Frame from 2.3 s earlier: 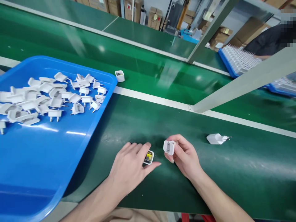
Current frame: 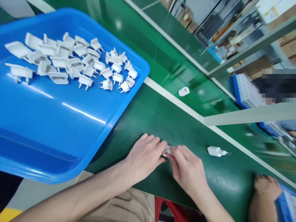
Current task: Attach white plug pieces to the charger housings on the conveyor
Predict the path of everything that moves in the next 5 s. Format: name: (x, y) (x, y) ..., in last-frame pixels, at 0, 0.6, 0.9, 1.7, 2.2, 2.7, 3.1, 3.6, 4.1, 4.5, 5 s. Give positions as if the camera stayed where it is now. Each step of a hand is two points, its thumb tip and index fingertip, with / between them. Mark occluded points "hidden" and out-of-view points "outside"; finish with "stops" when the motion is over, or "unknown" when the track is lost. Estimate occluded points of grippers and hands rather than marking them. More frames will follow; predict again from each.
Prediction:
white charger housing: (165, 152) (205, 149) (205, 149) (205, 149) (205, 149) (205, 149) (205, 149) (205, 149) (205, 149) (205, 149) hidden
white two-pin plug piece: (168, 150) hidden hidden (213, 150) (213, 150) (213, 150) (213, 150) (213, 150) (213, 150) (213, 150) hidden
white charger housing: (184, 91) (184, 91) (187, 107) (182, 144) (171, 142) (162, 152) (161, 156) (161, 157) (161, 158) (161, 157) (190, 140)
white two-pin plug piece: (21, 72) (4, 81) outside (188, 154) (195, 147) (193, 153) (174, 154) (172, 155) (170, 156) (167, 155) (201, 142)
left hand: (163, 157)/(163, 150) (23, 82)/(20, 61) (6, 94)/(24, 88) (176, 151)/(187, 141) (175, 147)/(182, 136) (165, 153)/(171, 147) (163, 155)/(171, 150) (166, 154)/(171, 148) (165, 154)/(170, 148) (167, 154)/(171, 149) (148, 156)/(155, 136)
right hand: (173, 149)/(171, 154) (202, 93)/(207, 96) (182, 101)/(184, 105) (192, 158)/(194, 156) (196, 154)/(202, 146) (191, 158)/(195, 150) (170, 158)/(174, 148) (172, 155)/(172, 152) (174, 155)/(170, 152) (174, 152)/(169, 152) (202, 140)/(199, 138)

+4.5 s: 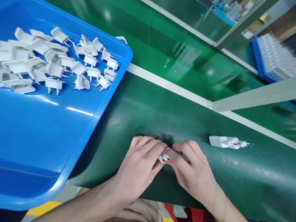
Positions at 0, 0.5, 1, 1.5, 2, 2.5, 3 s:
white charger housing: (161, 156) (196, 133) (194, 133) (194, 133) (194, 133) (194, 133) hidden
white two-pin plug piece: (165, 157) (208, 136) (207, 137) (206, 137) (206, 137) hidden hidden
white charger housing: (122, 39) (122, 39) (135, 48) (148, 147) (168, 164) (160, 154) (154, 158)
white two-pin plug piece: hidden hidden hidden hidden (205, 181) (204, 159) (183, 167)
left hand: (164, 156)/(168, 150) (122, 173)/(128, 145) outside (83, 191)/(88, 168) (166, 177)/(172, 146) (164, 162)/(164, 146) (154, 160)/(156, 153)
right hand: (172, 154)/(165, 154) (209, 135)/(206, 131) (142, 59)/(142, 47) (158, 147)/(146, 140) (183, 169)/(184, 146) (215, 152)/(202, 150) (181, 155)/(173, 151)

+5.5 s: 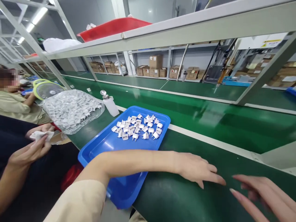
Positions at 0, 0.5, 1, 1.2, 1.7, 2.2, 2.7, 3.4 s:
white charger housing: hidden (194, 183) (192, 184) (192, 188) (192, 189) (190, 190) (196, 198) (197, 204)
white two-pin plug piece: (155, 135) (159, 132) (206, 195) (219, 184) (211, 180) (203, 187) (206, 188) (202, 193)
left hand: (203, 181)/(218, 177) (156, 137)/(157, 139) (202, 202)/(211, 200) (214, 201)/(209, 178) (200, 192)/(196, 172) (196, 192)/(196, 176) (198, 195)/(199, 182) (198, 195)/(200, 184)

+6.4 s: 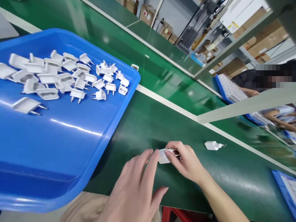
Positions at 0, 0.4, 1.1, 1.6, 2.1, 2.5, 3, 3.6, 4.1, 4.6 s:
white charger housing: (163, 156) (163, 166) (163, 166) (162, 168) (160, 169) (160, 170) (161, 169) (162, 171) (171, 177) (165, 177)
white two-pin plug piece: (172, 153) (170, 163) (182, 164) (173, 162) (166, 164) (165, 168) (163, 170) (160, 163) (168, 166) (162, 169)
left hand: (159, 181)/(158, 157) (162, 167)/(166, 158) (160, 167)/(165, 155) (169, 170)/(164, 159) (161, 167)/(163, 160) (161, 166)/(163, 161) (161, 166)/(163, 160) (171, 178)/(162, 175) (176, 181)/(173, 180) (174, 184)/(166, 181)
right hand: (166, 150)/(166, 150) (168, 159)/(169, 160) (187, 162)/(181, 159) (177, 165)/(175, 154) (173, 165)/(168, 163) (170, 168)/(167, 167) (173, 169)/(165, 171) (185, 204)/(183, 158) (176, 185)/(175, 176) (175, 201)/(170, 177)

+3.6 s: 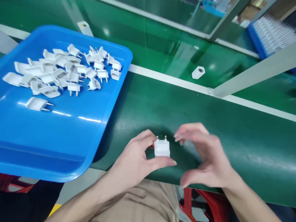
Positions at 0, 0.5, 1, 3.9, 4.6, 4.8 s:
white charger housing: (162, 152) (170, 157) (163, 158) (159, 122) (177, 139) (178, 143)
white two-pin plug piece: (162, 145) (165, 146) (162, 150) (195, 125) stops
white charger housing: (198, 73) (198, 73) (198, 73) (216, 140) (180, 142) (180, 142)
left hand: (172, 159)/(162, 156) (177, 162)/(173, 161) (175, 165)/(166, 161) (165, 125)/(150, 112) (171, 127)/(175, 133) (181, 132)/(177, 139)
right hand: (181, 184)/(179, 136) (174, 165)/(172, 156) (171, 180)/(165, 157) (218, 140)/(209, 133) (211, 143)/(202, 135) (200, 146)/(191, 145)

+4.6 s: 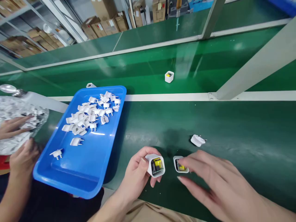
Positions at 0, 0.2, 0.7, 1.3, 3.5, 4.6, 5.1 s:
white charger housing: (156, 166) (157, 169) (158, 174) (154, 168) hidden (137, 152) (135, 156)
white charger housing: (169, 76) (169, 76) (169, 76) (169, 76) (169, 76) (250, 129) (169, 136)
left hand: (144, 156)/(160, 158) (153, 161)/(164, 163) (151, 160)/(164, 169) (144, 152)/(161, 164) unknown
right hand: (184, 171)/(178, 162) (173, 175)/(165, 174) (171, 178)/(165, 181) (174, 159)/(164, 157) (241, 111)/(232, 98) (238, 128)/(247, 122) (175, 141)/(174, 126)

